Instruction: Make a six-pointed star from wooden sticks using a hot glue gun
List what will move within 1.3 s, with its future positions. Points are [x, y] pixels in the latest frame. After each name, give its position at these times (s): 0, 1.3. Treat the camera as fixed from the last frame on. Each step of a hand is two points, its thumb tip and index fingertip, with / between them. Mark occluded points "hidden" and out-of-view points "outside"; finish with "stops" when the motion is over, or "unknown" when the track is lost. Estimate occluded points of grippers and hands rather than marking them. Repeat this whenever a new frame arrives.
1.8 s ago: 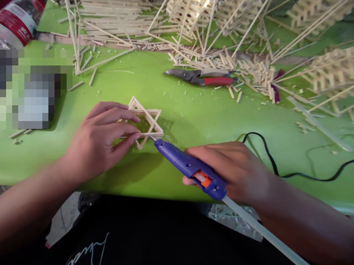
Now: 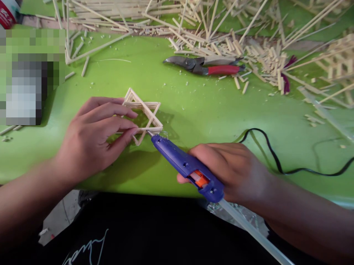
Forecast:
six-pointed wooden stick star: [141, 116] [131, 117]
left hand: [134, 131]/[140, 135] [131, 135]/[131, 97]

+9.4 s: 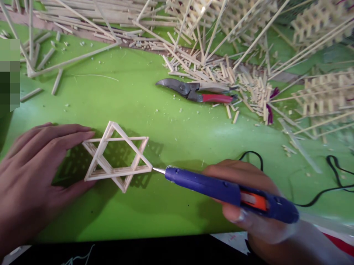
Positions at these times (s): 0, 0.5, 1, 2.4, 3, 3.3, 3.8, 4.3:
six-pointed wooden stick star: hidden [120, 157] [114, 162] [113, 163] [115, 162] stops
blue hot glue gun: [232, 194] [233, 196] [247, 132] [219, 118] stops
right hand: [221, 208]/[210, 177] [225, 207]/[207, 179] [219, 146]/[213, 135] [146, 196]/[153, 190] [131, 189]/[133, 185] [132, 189]/[132, 187] [133, 189]/[135, 191] [133, 189]/[135, 191]

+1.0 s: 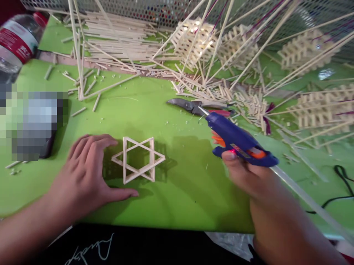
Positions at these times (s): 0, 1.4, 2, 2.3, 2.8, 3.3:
blue hot glue gun: [238, 140] [218, 129] stops
left hand: [135, 190]/[118, 144] [129, 186]/[127, 139] [129, 182]/[128, 139] stops
right hand: [220, 151]/[216, 142] [163, 186]/[168, 182] [151, 182]/[151, 179] [152, 181]/[151, 180] [153, 181]/[153, 184] [153, 181]/[153, 184]

